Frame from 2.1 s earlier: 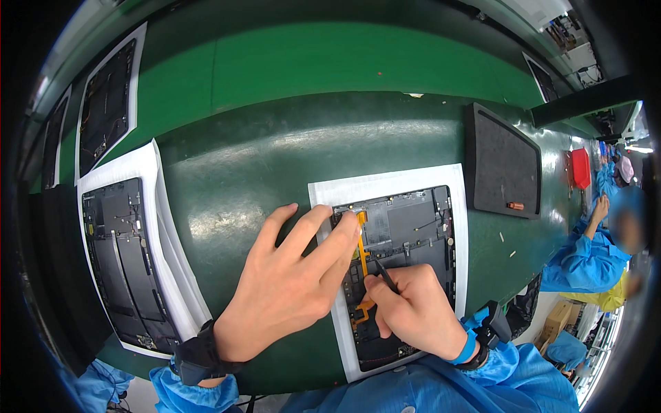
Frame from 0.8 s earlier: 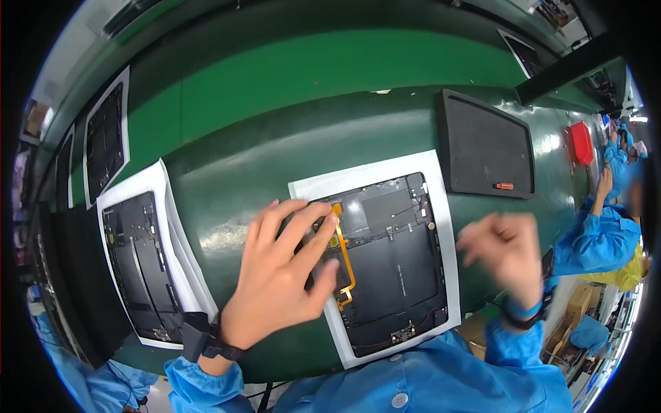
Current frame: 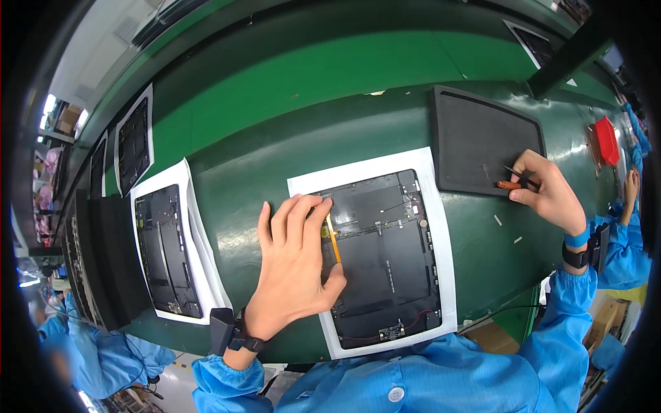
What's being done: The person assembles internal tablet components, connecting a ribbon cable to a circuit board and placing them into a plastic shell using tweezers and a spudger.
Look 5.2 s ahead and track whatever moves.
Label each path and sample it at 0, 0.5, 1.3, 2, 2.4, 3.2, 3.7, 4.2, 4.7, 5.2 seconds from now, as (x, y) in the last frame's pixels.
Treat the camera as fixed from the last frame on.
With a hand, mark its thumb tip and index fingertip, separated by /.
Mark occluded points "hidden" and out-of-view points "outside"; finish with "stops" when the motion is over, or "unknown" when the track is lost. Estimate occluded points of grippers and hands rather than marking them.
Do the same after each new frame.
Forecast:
black spudger: (524, 179) (476, 218) (348, 294) (335, 309) (353, 299) (395, 274) (390, 277) (386, 277) (384, 267) (355, 298)
small orange-red stick: (509, 186) (406, 255) (337, 288) hidden hidden (504, 179) stops
left hand: (333, 270)/(325, 204) (312, 276)/(314, 215) (315, 272)/(330, 234) (313, 272)/(328, 234) (314, 278)/(333, 255) (329, 305)/(332, 298) (327, 304)/(330, 299) (319, 303)/(330, 294) (320, 304)/(328, 296) (308, 286)/(315, 279)
right hand: (516, 197)/(521, 183) (413, 258)/(408, 249) (352, 290)/(336, 276) (349, 287)/(341, 283) (520, 119)/(510, 131) (382, 271)/(398, 271) (372, 273)/(390, 276) (366, 275)/(386, 275) (362, 271)/(375, 269) (353, 301)/(334, 292)

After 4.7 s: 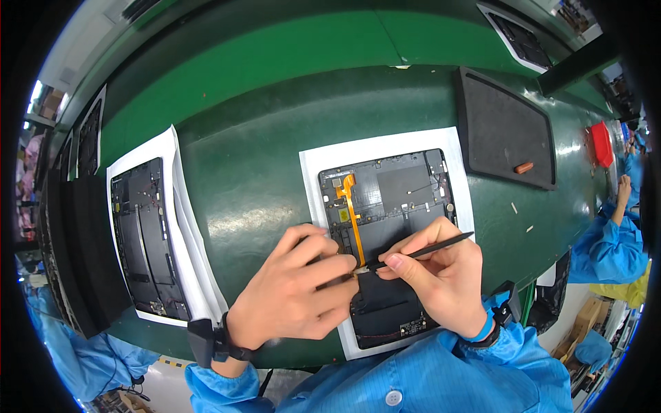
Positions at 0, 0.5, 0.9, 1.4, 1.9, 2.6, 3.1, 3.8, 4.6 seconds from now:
black tablet shell on white foam sheet: (390, 240) (390, 240) (390, 240) (390, 240) (390, 240) (390, 240) (390, 240) (401, 247) (344, 215)
black spudger: (415, 253) (392, 287) (423, 261) (413, 275) (404, 246) (426, 266) (498, 226) (488, 256) (448, 268)
orange ribbon cable: (355, 227) (355, 227) (355, 227) (355, 227) (355, 227) (355, 227) (355, 227) (363, 233) (298, 177)
left hand: (338, 297)/(350, 287) (326, 277)/(337, 268) (332, 276)/(344, 265) (326, 269)/(343, 263) (323, 270)/(342, 265) (320, 271)/(337, 261) (329, 261)/(326, 262) (362, 321)/(351, 326) (312, 203)/(311, 196)
right hand: (390, 258)/(405, 255) (385, 291)/(370, 283) (407, 254)/(424, 256) (393, 266)/(411, 271) (379, 247)/(397, 253) (404, 257)/(420, 262) (494, 210)/(507, 220) (475, 263)/(472, 263) (439, 276)/(436, 275)

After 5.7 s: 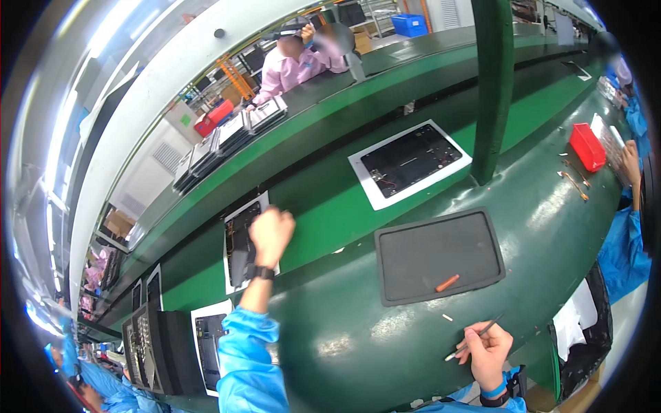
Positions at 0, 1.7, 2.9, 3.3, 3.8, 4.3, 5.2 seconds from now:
black spudger: (475, 338) (627, 163) (326, 315) (338, 313) (335, 326) (332, 308) (333, 307)
orange ribbon cable: hidden (610, 162) (331, 349) (337, 352) (328, 358) (338, 354) (342, 352)
left hand: (287, 216)/(276, 220) outside (301, 332)/(302, 329) (313, 338)/(312, 329) (312, 338)/(308, 333) stops
right hand: (471, 331)/(468, 332) (618, 166)/(614, 149) (317, 326)/(328, 334) (327, 324)/(342, 326) (326, 330)/(340, 331) (328, 327)/(341, 334) (330, 324)/(341, 333)

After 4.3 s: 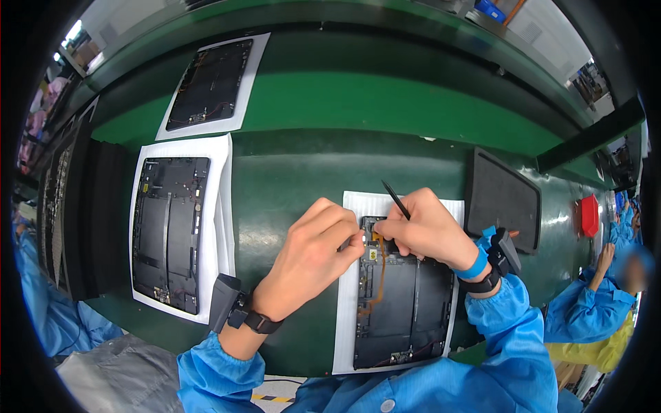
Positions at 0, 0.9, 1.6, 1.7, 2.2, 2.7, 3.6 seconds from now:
black spudger: (400, 205) (403, 204) (407, 211) (406, 208) (422, 235) (419, 255) (403, 286)
orange ribbon cable: (383, 271) (393, 269) (393, 267) (393, 267) (391, 267) (395, 260) (379, 266)
left hand: (357, 237)/(357, 231) (356, 233)/(355, 227) (352, 246)/(374, 226) (350, 246)/(374, 226) (349, 246)/(373, 226) (347, 251)/(375, 230) (343, 270)/(364, 245)
right hand: (383, 229)/(396, 244) (387, 226)/(397, 242) (385, 228)/(400, 244) (384, 228)/(398, 243) (392, 251)/(417, 263) (394, 265)/(390, 281) (385, 287)/(381, 308)

